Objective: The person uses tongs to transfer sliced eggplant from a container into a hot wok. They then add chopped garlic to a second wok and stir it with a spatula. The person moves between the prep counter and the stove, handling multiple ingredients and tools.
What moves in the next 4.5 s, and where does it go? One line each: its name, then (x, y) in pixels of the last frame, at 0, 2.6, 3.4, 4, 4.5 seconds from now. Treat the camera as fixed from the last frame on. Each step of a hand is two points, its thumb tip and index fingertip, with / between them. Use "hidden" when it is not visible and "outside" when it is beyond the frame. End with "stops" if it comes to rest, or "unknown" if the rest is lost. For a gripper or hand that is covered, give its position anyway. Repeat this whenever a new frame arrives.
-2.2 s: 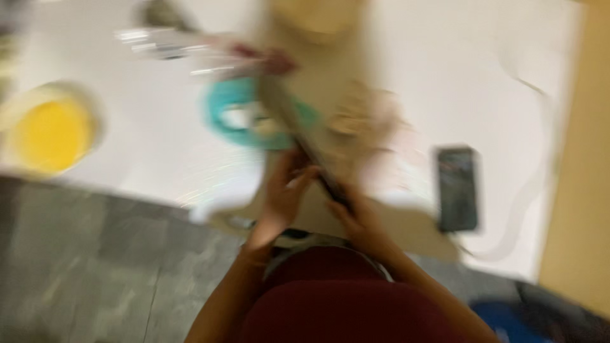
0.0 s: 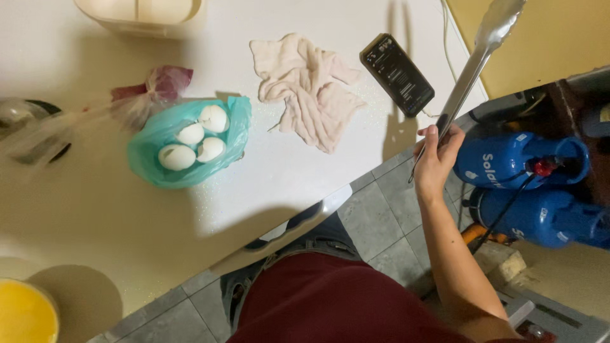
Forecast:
metal tongs: (464, 84) (488, 21) (557, 62) (450, 56) (501, 14)
clear plastic container of sliced eggplant: hidden (203, 302) (278, 165) (294, 155) (293, 153)
right hand: (433, 128)/(439, 126) (458, 90)/(459, 77) (513, 132)/(498, 117) (465, 112)/(468, 102) (473, 96)/(489, 83)

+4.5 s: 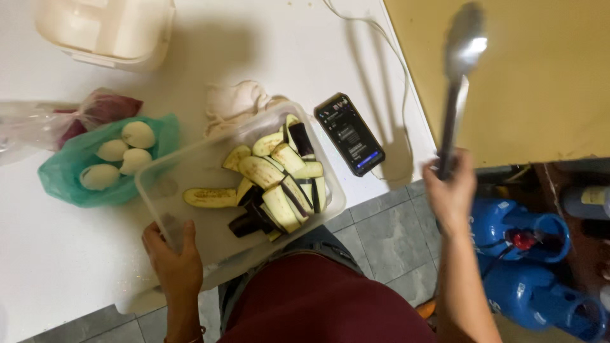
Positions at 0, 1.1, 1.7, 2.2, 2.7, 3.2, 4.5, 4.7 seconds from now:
metal tongs: (456, 95) (337, 135) (335, 202) (345, 249) outside outside outside outside
clear plastic container of sliced eggplant: (240, 192) (254, 193) (255, 185) (259, 200) (351, 257) (404, 331) outside outside
left hand: (190, 222)/(167, 222) (189, 219)/(173, 211) (205, 239)/(192, 224) (193, 253)/(203, 217) (269, 284)/(286, 244) (349, 311)/(373, 295) (457, 317)/(465, 310) (450, 310)/(461, 302)
right hand: (426, 167)/(443, 157) (369, 181)/(376, 160) (352, 251)/(384, 238) (348, 302)/(374, 286) outside outside outside outside

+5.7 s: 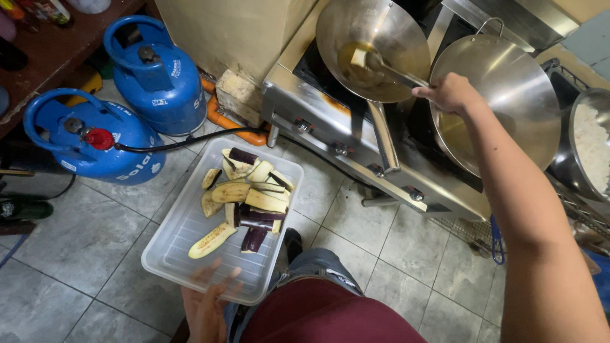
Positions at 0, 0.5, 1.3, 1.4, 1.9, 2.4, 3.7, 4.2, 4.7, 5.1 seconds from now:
metal tongs: (402, 78) (405, 85) (393, 76) (391, 80) (419, 79) (356, 155) (407, 80) (409, 84) (363, 114) (335, 161)
clear plastic container of sliced eggplant: (224, 220) (222, 221) (223, 224) (224, 225) (233, 215) (260, 198) (257, 193) (243, 199) (260, 189) (261, 190)
short eggplant slice: (359, 58) (354, 61) (359, 65) (353, 67) (349, 78) stops
purple-skinned eggplant slice: (230, 192) (230, 192) (230, 192) (230, 192) (230, 192) (230, 192) (373, 49) (371, 73) stops
left hand: (221, 285)/(199, 265) (219, 284)/(195, 266) (222, 284)/(197, 270) (223, 285)/(199, 270) (226, 279)/(204, 259) (243, 270)/(226, 245) (242, 264)/(225, 236) (239, 263)/(218, 245) (247, 258)/(228, 236) (246, 260)/(225, 231)
right hand: (414, 92)/(433, 99) (411, 88)/(424, 107) (411, 95)/(426, 90) (402, 103)/(418, 91) (427, 102)/(447, 94) (396, 195)/(406, 167) (429, 100)/(441, 107) (416, 86)/(436, 104) (406, 149)/(426, 126) (366, 185)/(377, 146)

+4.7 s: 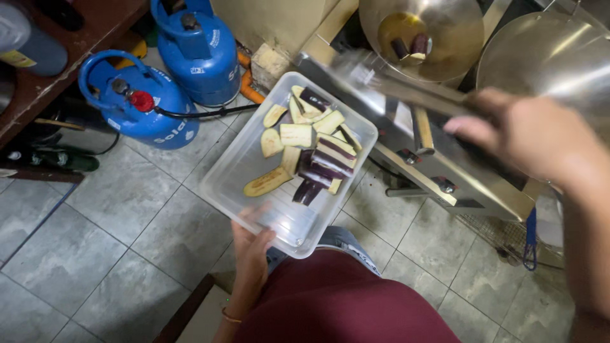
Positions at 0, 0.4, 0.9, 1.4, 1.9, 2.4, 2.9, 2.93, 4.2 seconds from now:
metal tongs: (410, 91) (373, 140) (385, 137) (380, 135) (451, 39) (434, 33) (440, 59) (425, 74) (432, 43)
clear plastic container of sliced eggplant: (289, 164) (291, 165) (289, 165) (300, 168) (284, 171) (273, 176) (293, 163) (294, 162) (275, 172)
rectangular eggplant slice: (296, 135) (296, 135) (296, 135) (305, 144) (377, 17) (409, 28) (409, 22) stops
long seedy eggplant slice: (268, 182) (268, 182) (268, 182) (268, 182) (268, 182) (268, 182) (268, 182) (268, 182) (417, 54)
left hand: (271, 232)/(254, 208) (270, 233)/(252, 203) (267, 233)/(249, 202) (274, 238)/(252, 202) (266, 236)/(250, 211) (266, 240)/(245, 217) (275, 228)/(257, 206) (275, 227)/(257, 206) (261, 228)/(246, 211)
right hand: (456, 131)/(481, 108) (405, 167)/(421, 127) (417, 165)/(430, 135) (419, 149)/(415, 128) (480, 68)/(501, 49) (467, 37)/(469, 41) (469, 101)/(501, 75) (461, 117)/(490, 86) (443, 52)/(458, 70)

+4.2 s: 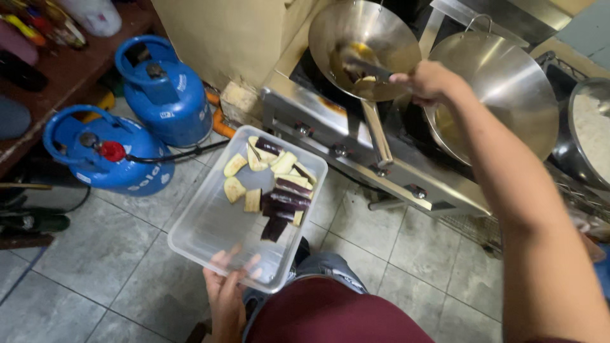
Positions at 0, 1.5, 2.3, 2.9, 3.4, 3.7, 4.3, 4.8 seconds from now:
metal tongs: (376, 71) (331, 159) (333, 155) (332, 148) (330, 155) (337, 142) (396, 62) (391, 61)
clear plastic container of sliced eggplant: (249, 209) (267, 194) (263, 193) (256, 192) (259, 194) (259, 191) (239, 210) (226, 216)
long seedy eggplant slice: (364, 83) (340, 74) stops
dark rounded eggplant slice: hidden (267, 141) (267, 141) (263, 136) (266, 140) (263, 132) (354, 50) (353, 55)
left hand: (240, 268)/(223, 253) (252, 262)/(231, 236) (256, 261)/(233, 239) (253, 260)/(232, 240) (253, 262)/(233, 241) (249, 260)/(230, 239) (236, 270)/(228, 257) (233, 283)/(204, 268)
right hand: (387, 79)/(405, 92) (367, 185)/(391, 157) (356, 177)/(382, 154) (367, 169)/(388, 150) (365, 175)/(386, 150) (385, 157)/(392, 161) (405, 66)/(421, 86) (400, 71)/(420, 70)

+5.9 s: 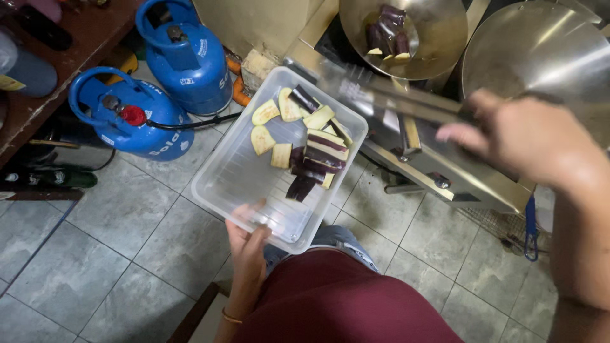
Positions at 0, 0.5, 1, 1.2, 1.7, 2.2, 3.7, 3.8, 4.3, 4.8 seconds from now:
metal tongs: (400, 98) (335, 145) (418, 65) (463, 32) (440, 37) (437, 42) (385, 112) (377, 114) (472, 32) (456, 54)
clear plastic container of sliced eggplant: (280, 159) (292, 160) (282, 164) (274, 167) (262, 174) (268, 173) (291, 160) (293, 159) (281, 163) (273, 173)
half-oval eggplant slice: (262, 140) (265, 137) (348, 37) (430, 14) (415, 32) (408, 27) (412, 17) stops
narrow eggplant slice: (326, 141) (326, 141) (326, 141) (326, 141) (326, 141) (326, 141) (326, 141) (311, 114) outside (414, 35)
left hand: (266, 228)/(248, 205) (277, 227)/(255, 198) (266, 228)/(251, 205) (264, 233)/(247, 211) (263, 231)/(242, 218) (262, 230)/(243, 216) (274, 226)/(256, 200) (275, 226)/(257, 201) (268, 230)/(252, 205) (261, 234)/(243, 214)
right hand: (445, 137)/(480, 121) (363, 162)/(385, 134) (461, 100)/(483, 89) (489, 49)/(509, 45) (477, 41)/(482, 36) (446, 63)/(472, 50) (446, 126)/(445, 84) (448, 119)/(437, 86) (506, 59)/(527, 68) (460, 52)/(474, 71)

